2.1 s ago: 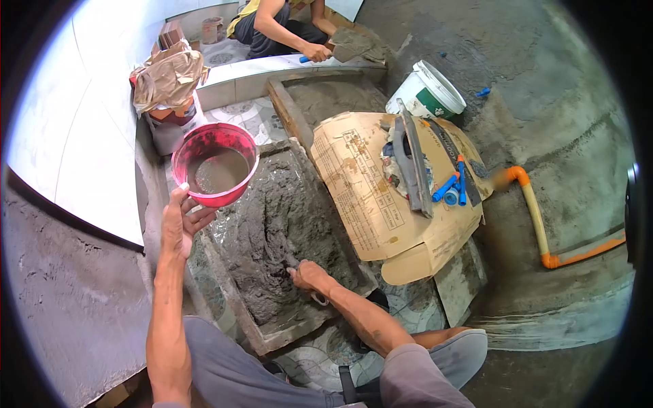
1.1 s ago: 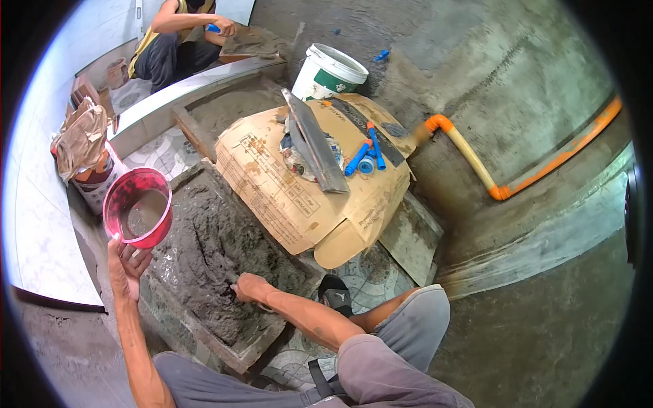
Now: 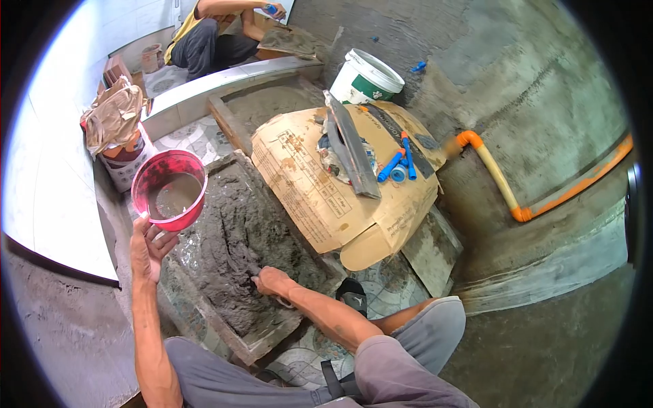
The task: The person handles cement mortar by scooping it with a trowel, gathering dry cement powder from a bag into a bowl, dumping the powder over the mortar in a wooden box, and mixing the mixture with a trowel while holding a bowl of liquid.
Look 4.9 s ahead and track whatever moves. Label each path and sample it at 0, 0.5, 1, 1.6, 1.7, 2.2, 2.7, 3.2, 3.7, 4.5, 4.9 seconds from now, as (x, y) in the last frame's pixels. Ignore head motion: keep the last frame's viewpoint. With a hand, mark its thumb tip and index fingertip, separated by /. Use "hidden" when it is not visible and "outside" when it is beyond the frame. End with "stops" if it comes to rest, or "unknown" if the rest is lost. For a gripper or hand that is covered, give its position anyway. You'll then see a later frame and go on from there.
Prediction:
pink plastic bowl: (169, 190) (172, 189) (170, 190) (164, 192) (161, 193) (152, 199) (144, 209) (141, 203) (142, 208) (144, 200) (147, 202)
mortar-covered trowel: (251, 270) (251, 271) (252, 270) (248, 272) (248, 274) (252, 214) (247, 213) (247, 218) (247, 214) (252, 224) (247, 218)
left hand: (139, 214)/(156, 214) (142, 214)/(159, 214) (142, 214)/(159, 215) (138, 216)/(154, 216) (136, 217)/(151, 218) (129, 227)/(142, 223) (121, 242)/(135, 236) (117, 235)/(130, 227) (117, 242)/(132, 234) (121, 232)/(136, 226) (123, 233)/(138, 228)
right hand: (253, 278)/(267, 284) (252, 280)/(267, 283) (252, 280)/(267, 282) (253, 283)/(264, 287) (255, 282)/(270, 283) (254, 208)/(259, 194) (248, 209)/(254, 205) (268, 233)/(268, 218) (252, 212)/(256, 207) (267, 239)/(270, 225) (254, 209)/(258, 202)

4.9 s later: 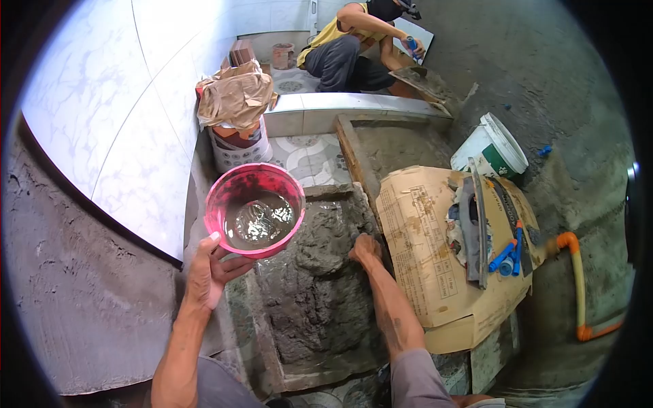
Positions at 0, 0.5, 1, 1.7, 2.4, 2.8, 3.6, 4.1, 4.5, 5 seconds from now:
pink plastic bowl: (255, 210) (257, 210) (251, 206) (254, 203) (245, 202) (235, 204) (231, 208) (225, 205) (222, 209) (229, 203)
mortar-covered trowel: (345, 256) (340, 248) (349, 236) (338, 247) (356, 242) (333, 219) (322, 238) (339, 265) (320, 216) (309, 224)
left hand: (215, 234)/(232, 230) (216, 232)/(233, 227) (213, 230)/(230, 225) (217, 226)/(234, 222) (207, 227)/(226, 220) (195, 232)/(217, 225) (189, 237)/(213, 227) (185, 231)/(211, 220) (181, 237)/(207, 229) (186, 232)/(210, 224)
right hand: (356, 250)/(362, 244) (353, 270)/(359, 259) (358, 245)/(362, 238) (348, 257)/(354, 246) (361, 240)/(367, 239) (346, 219)/(349, 221) (340, 244)/(341, 231) (359, 272)/(357, 265) (331, 215)/(332, 212) (321, 229)/(322, 220)

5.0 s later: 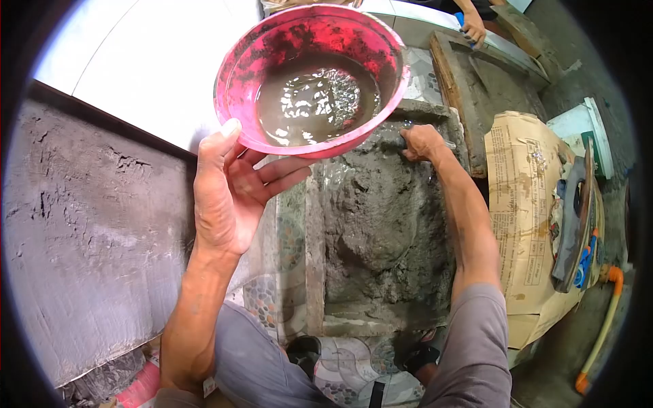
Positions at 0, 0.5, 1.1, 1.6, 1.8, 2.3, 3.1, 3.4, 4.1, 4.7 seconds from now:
pink plastic bowl: (311, 82) (309, 80) (310, 72) (317, 82) (317, 80) (320, 86) (319, 75) (324, 73) (327, 100) (336, 136)
mortar-covered trowel: (394, 142) (413, 194) (437, 147) (422, 148) (419, 143) (408, 180) (427, 238) (402, 223) (385, 268) (440, 297)
left hand: (225, 123)/(271, 114) (228, 108)/(271, 102) (226, 111)/(277, 101) (234, 108)/(278, 103) (234, 107)/(278, 102) (241, 106)/(287, 103) (218, 104)/(290, 100) (220, 110)/(294, 105) (213, 117)/(296, 109) (226, 115)/(308, 116)
right hand: (407, 152)/(411, 141) (436, 196)/(438, 185) (458, 158)/(460, 160) (437, 159)/(440, 151) (433, 155)/(437, 145) (439, 183)/(440, 175) (442, 254)/(445, 251) (392, 222)/(395, 246) (384, 294)/(399, 290) (440, 314)/(449, 308)

